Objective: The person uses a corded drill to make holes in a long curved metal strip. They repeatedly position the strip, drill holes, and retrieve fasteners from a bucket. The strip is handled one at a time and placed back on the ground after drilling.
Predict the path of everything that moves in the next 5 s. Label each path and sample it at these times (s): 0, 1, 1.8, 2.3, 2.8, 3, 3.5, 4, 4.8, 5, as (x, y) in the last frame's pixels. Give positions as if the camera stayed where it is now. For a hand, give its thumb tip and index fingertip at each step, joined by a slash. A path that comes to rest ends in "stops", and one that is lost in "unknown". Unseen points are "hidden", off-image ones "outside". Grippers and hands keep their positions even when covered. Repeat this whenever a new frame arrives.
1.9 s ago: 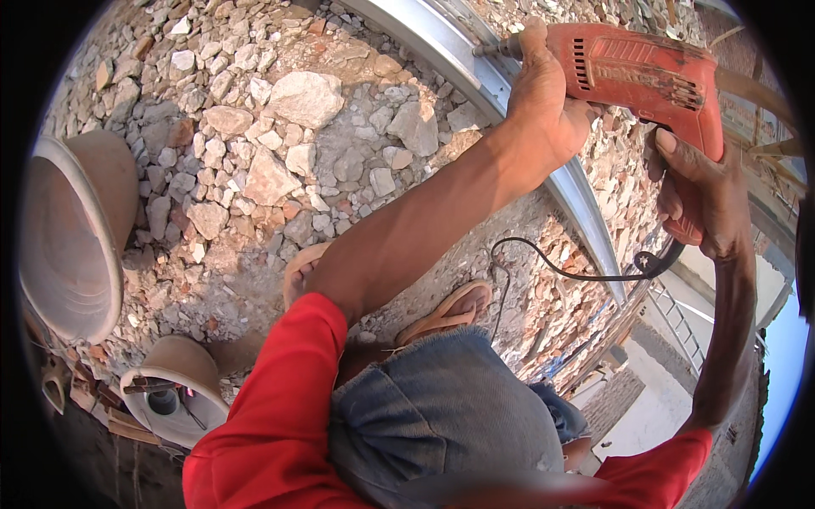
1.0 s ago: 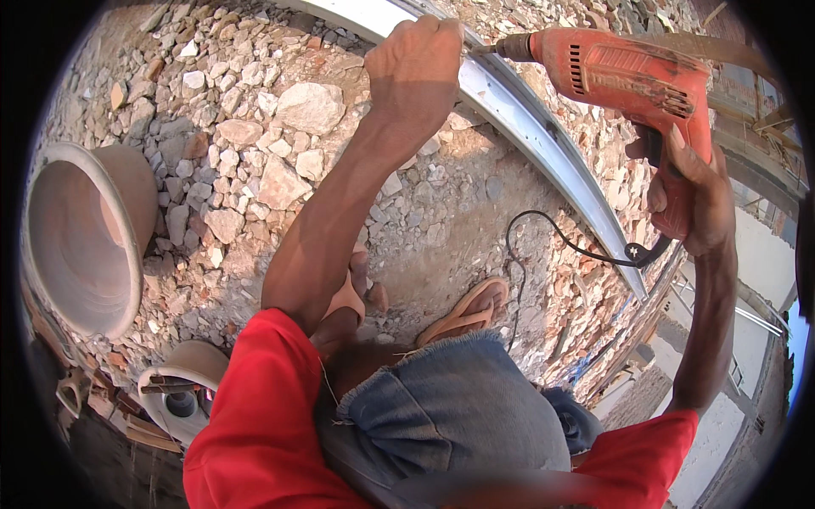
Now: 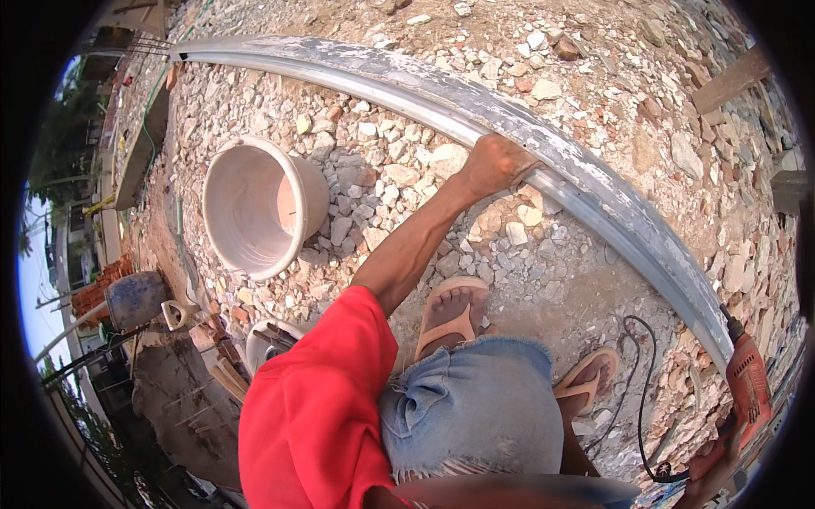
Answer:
red corded drill: (749, 382) (757, 398) (716, 477) (754, 412) (757, 409) (757, 406) (752, 404) (751, 405) (733, 433) (702, 420)
long silver metal channel strip: (490, 125) (577, 182) (599, 196) (589, 180) (602, 190) (603, 191) (601, 190) (597, 190) (601, 184) (596, 179)
left hand: (540, 167)/(533, 163) (247, 222)/(239, 218) (532, 123)/(569, 133) (553, 121)/(557, 113) (556, 123)/(559, 115) (555, 121)/(559, 114) (557, 121)/(558, 115) (556, 120)/(556, 114) (554, 118)/(561, 115) (556, 115)/(563, 109)
right hand: (739, 416)/(735, 400) (743, 427)/(738, 424) (698, 492)/(696, 481) (739, 429)/(727, 434) (747, 417)/(736, 424) (748, 414)/(736, 422) (737, 423)/(732, 430) (744, 418)/(737, 423) (720, 452)/(716, 441) (690, 442)/(684, 428)

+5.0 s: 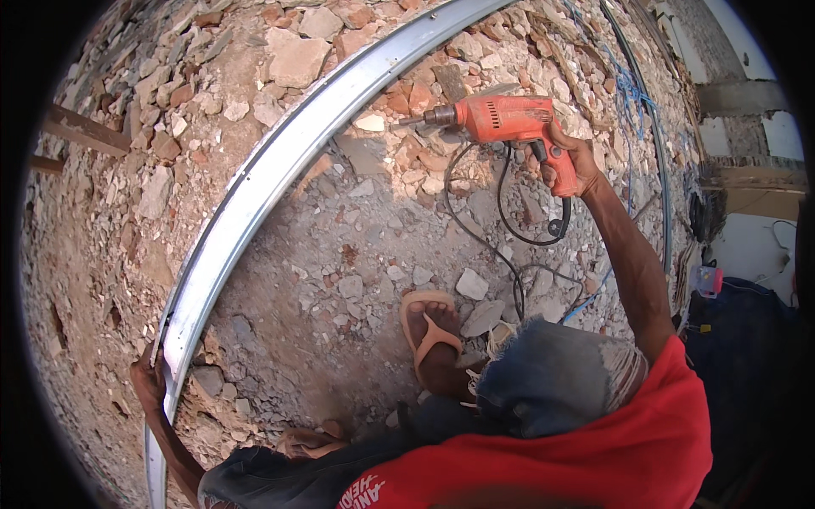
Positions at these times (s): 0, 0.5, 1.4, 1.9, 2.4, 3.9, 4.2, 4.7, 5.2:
red corded drill: (509, 118) (462, 175) stops
long silver metal channel strip: (210, 274) (216, 263) (223, 294) (193, 412) (206, 320) (203, 360) (203, 347) (198, 373) (165, 359)
left hand: (156, 351)/(152, 340) (160, 359)/(157, 346) (189, 373)/(179, 350) (288, 394)/(276, 367) outside (184, 422)/(195, 407) (176, 407)/(179, 392) (179, 402)/(188, 390) (124, 432)/(138, 435)
right hand: (555, 122)/(527, 134) (461, 50)/(471, 47) (319, 174)/(316, 169) (292, 382)/(275, 391) (383, 150)/(374, 122) (398, 107)/(358, 83) (409, 90)/(375, 82) (492, 43)/(461, 30) (311, 133)/(304, 128)

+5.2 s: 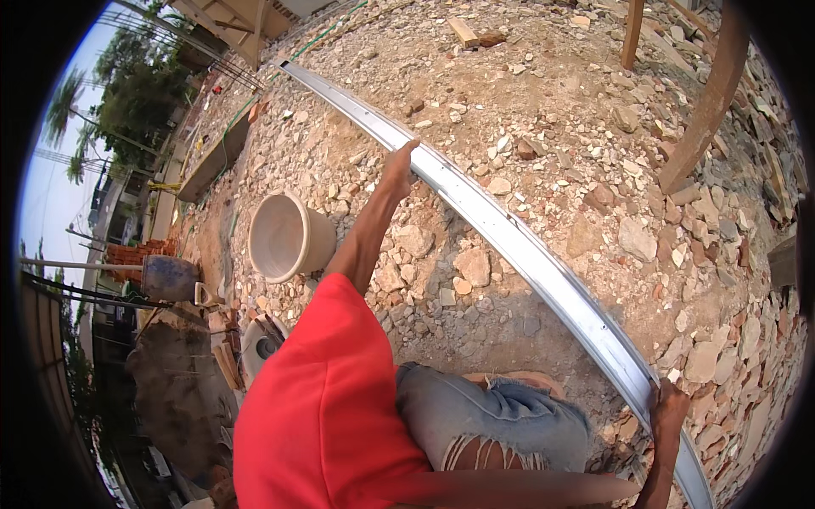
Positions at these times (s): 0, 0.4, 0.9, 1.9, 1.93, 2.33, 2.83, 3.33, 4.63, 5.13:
red corded drill: (603, 490) (603, 490) (584, 490) outside outside outside outside outside outside outside
long silver metal channel strip: (509, 235) (597, 300) (618, 346) (625, 345) (626, 345) (612, 355) (608, 348) (606, 346) (607, 346) (607, 352)
left hand: (423, 137)/(409, 144) (650, 357)/(682, 319) (629, 372)/(650, 345) (607, 373)/(646, 339) (608, 375)/(645, 339) (605, 377)/(634, 347) (599, 366)/(630, 340) (598, 367)/(630, 339) (598, 368)/(630, 341) (598, 377)/(635, 346)
right hand: (655, 390)/(660, 384) (602, 261)/(608, 259) (575, 501)/(580, 507) outside outside outside outside unknown

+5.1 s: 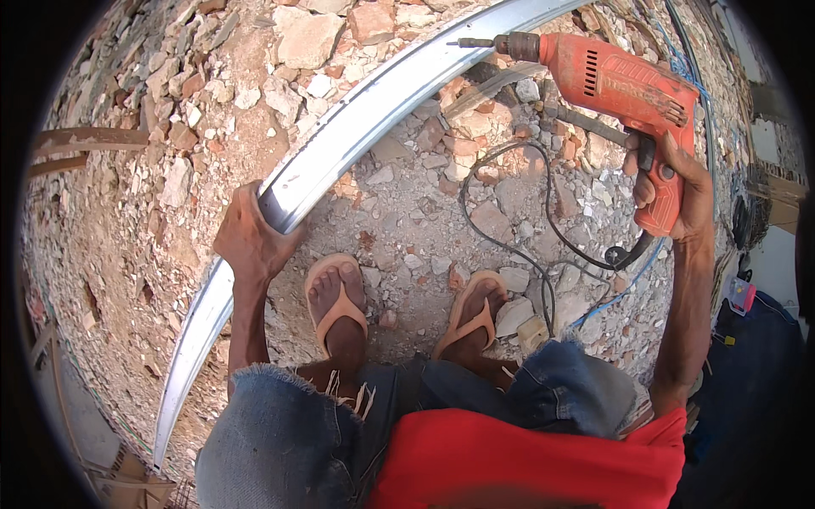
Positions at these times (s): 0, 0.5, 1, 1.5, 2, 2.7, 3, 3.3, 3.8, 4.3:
red corded drill: (624, 87) (458, 168) (532, 127) (658, 14) outside (682, 41) (686, 48) (687, 51) (659, 38) (502, 178)
long silver metal channel strip: (288, 197) (277, 210) (297, 185) (298, 175) (300, 179) (301, 177) (303, 175) (301, 172) (290, 164) (242, 200)
left hand: (303, 218)/(256, 181) (302, 213)/(291, 185) (269, 201)/(266, 206) (256, 195)/(254, 198) (267, 204)/(264, 203) (265, 203)/(266, 200) (263, 204)/(261, 206) (263, 203)/(262, 201) (249, 188)/(251, 185) (231, 203)/(242, 186)
right hand: (668, 132)/(634, 133) (521, 209)/(492, 183) (589, 166)/(554, 159) (667, 11)/(661, 24) outside outside/(652, 11) outside/(652, 12) (650, 3)/(652, 16) (677, 59)/(660, 60) (563, 202)/(525, 183)

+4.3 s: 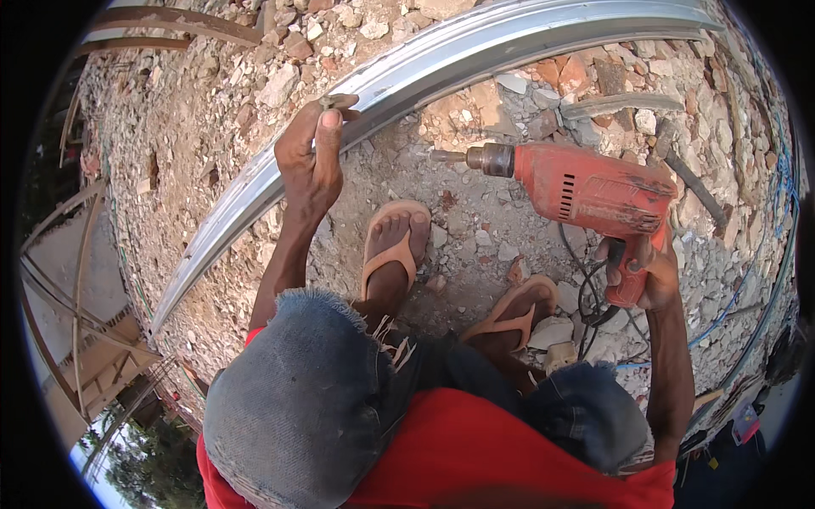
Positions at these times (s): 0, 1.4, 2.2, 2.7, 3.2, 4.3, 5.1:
red corded drill: (599, 191) (464, 194) stops
long silver metal channel strip: (344, 115) (335, 135) (378, 149) (401, 20) (363, 101) (285, 184) (250, 155)
left hand: (333, 112)/(348, 103) (221, 304)/(208, 307) (222, 252)/(210, 249) (358, 40)/(312, 21) (282, 163)/(299, 73) (202, 233)/(216, 238) (253, 170)/(271, 163)
right hand: (646, 238)/(618, 206) (384, 110)/(350, 65) (423, 111)/(427, 102) unknown

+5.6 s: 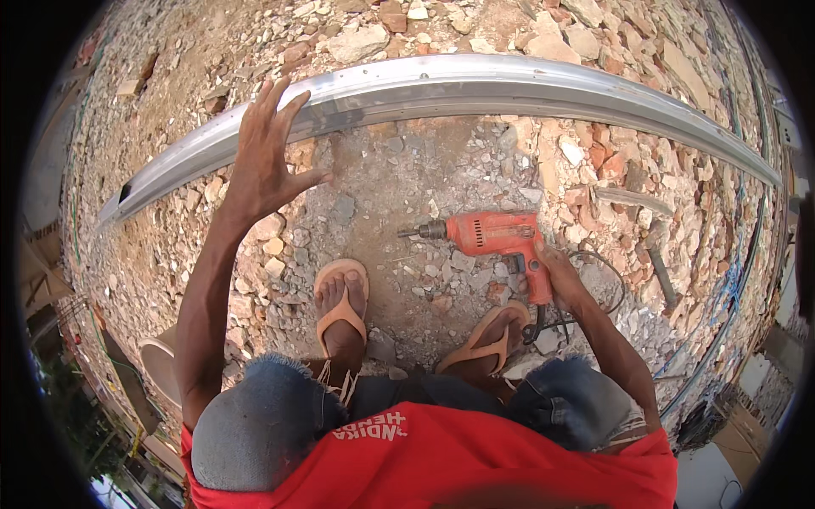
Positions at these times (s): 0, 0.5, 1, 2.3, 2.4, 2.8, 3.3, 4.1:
red corded drill: (497, 234) (518, 251) (662, 270) (473, 157) (462, 168) (448, 174) (479, 235) (448, 232)
long silver metal channel strip: (350, 99) (386, 63) (372, 106) (352, 158) (354, 159) (353, 160) (351, 153) (376, 151)
left hand: (320, 177)/(308, 94) (317, 73)/(322, 47) (320, 121)/(317, 82) (320, 167)/(327, 132) (320, 167)/(328, 133) (322, 165)/(330, 136) (324, 157)/(331, 128) (336, 185)/(343, 175)
right hand: (534, 244)/(522, 254) (530, 280)/(520, 275) (645, 337)/(640, 296) (545, 221)/(567, 182) (561, 213)/(573, 177) (534, 240)/(557, 214) (549, 313)/(573, 269) (498, 283)/(489, 269)

